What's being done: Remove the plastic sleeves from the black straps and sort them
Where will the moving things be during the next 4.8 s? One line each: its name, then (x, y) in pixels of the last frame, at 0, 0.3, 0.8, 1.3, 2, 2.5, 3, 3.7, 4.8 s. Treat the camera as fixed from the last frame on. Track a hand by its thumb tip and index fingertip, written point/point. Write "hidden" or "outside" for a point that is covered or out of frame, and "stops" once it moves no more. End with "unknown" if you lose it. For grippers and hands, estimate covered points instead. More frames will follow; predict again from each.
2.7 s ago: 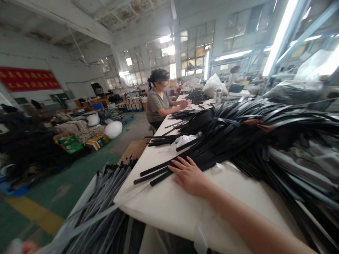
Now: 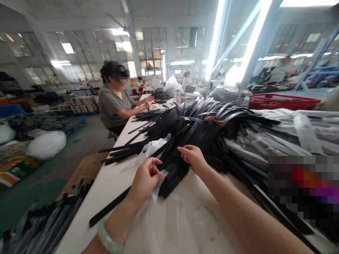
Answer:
clear plastic sleeve: (155, 196) (152, 195) (149, 197) (150, 196) (156, 207) (153, 214) (149, 213) (141, 227) (150, 218)
black strap: (179, 141) (182, 141) (184, 143) (181, 143) (180, 146) (169, 168) (164, 180) (154, 196) (156, 203)
left hand: (165, 175)/(162, 164) (162, 174)/(158, 163) (162, 173)/(157, 162) (162, 172)/(157, 163) (168, 173)/(161, 165) (169, 173)/(161, 165) (167, 173)/(160, 165) (162, 168)/(156, 163) (171, 173)/(168, 185)
right hand: (177, 147)/(183, 152) (167, 163)/(171, 163) (168, 160)/(173, 163) (166, 164)/(171, 166) (166, 154)/(161, 166) (168, 153)/(168, 163) (172, 148)/(170, 158) (161, 161)/(165, 174) (166, 157)/(166, 166)

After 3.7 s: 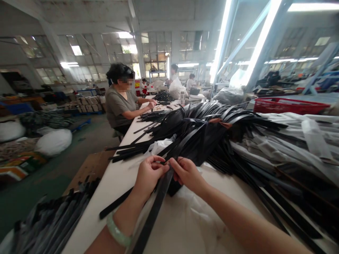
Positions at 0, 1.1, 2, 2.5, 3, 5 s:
clear plastic sleeve: (150, 220) (158, 212) (153, 223) (151, 225) (148, 230) hidden
black strap: (162, 192) (164, 199) (159, 207) (152, 222) (148, 230) hidden
left hand: (170, 166)/(163, 162) (179, 171)/(175, 182) (178, 172)/(175, 184) (177, 171)/(173, 181) (172, 169)/(172, 180) unknown
right hand: (169, 159)/(172, 172) (174, 156)/(173, 164) (173, 159)/(173, 165) (171, 163)/(169, 169) (170, 162)/(175, 170) (161, 201)/(153, 180)

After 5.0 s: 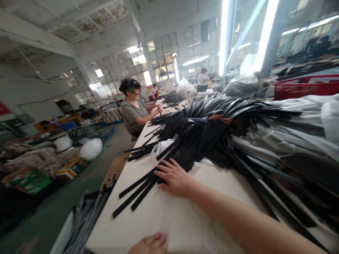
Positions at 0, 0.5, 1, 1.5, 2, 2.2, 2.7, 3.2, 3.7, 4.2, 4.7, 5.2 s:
clear plastic sleeve: hidden hidden hidden (164, 172) (156, 181) (154, 184) (156, 182) (158, 186) (158, 187) (155, 191) (154, 196) (154, 195)
black strap: hidden hidden hidden hidden (200, 139) (198, 139) (192, 142) (188, 143) (188, 143) (183, 145) (178, 148) (181, 149)
right hand: (159, 188)/(154, 173) (160, 186)/(155, 172) (162, 169)/(158, 165) (161, 165)/(166, 173) (194, 140)/(201, 143) (190, 142)/(198, 148) (175, 145)/(179, 151) (172, 149)/(174, 152) (171, 149)/(173, 153) (165, 157)/(170, 162) (166, 156)/(170, 164) (181, 141)/(179, 151)

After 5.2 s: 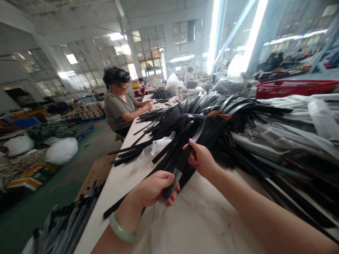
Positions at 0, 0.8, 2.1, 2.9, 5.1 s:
clear plastic sleeve: (159, 215) (167, 210) (162, 230) (156, 228) hidden
black strap: (188, 150) (178, 170) (178, 189) (160, 210) hidden
left hand: (180, 175)/(177, 190) (177, 171)/(183, 184) (183, 176)/(187, 182) (161, 154)/(175, 173) (149, 192)/(149, 197)
right hand: (187, 141)/(183, 152) (176, 154)/(175, 160) (187, 141)/(184, 148) (174, 157)/(177, 165) (165, 199)/(156, 179)

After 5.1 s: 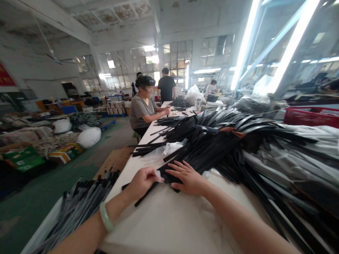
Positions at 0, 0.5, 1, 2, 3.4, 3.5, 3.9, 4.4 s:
clear plastic sleeve: (159, 176) (151, 191) (135, 219) (177, 201) (166, 203) (166, 204) (168, 204) (165, 200)
right hand: (171, 188)/(166, 172) (173, 184)/(168, 170) (174, 179)/(169, 168) (172, 170)/(174, 173) (194, 152)/(190, 154) (193, 153)/(188, 155) (195, 157)/(187, 158) (192, 150)/(190, 151)

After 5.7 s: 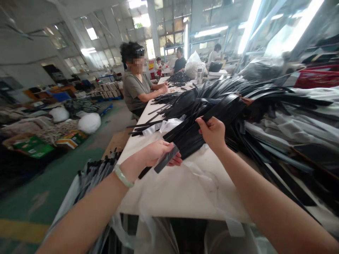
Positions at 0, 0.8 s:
clear plastic sleeve: (146, 190) (126, 232)
black strap: (193, 131) (178, 152)
left hand: (177, 144)/(179, 156) (178, 156)/(177, 167)
right hand: (197, 119)/(197, 123) (178, 137)/(176, 147)

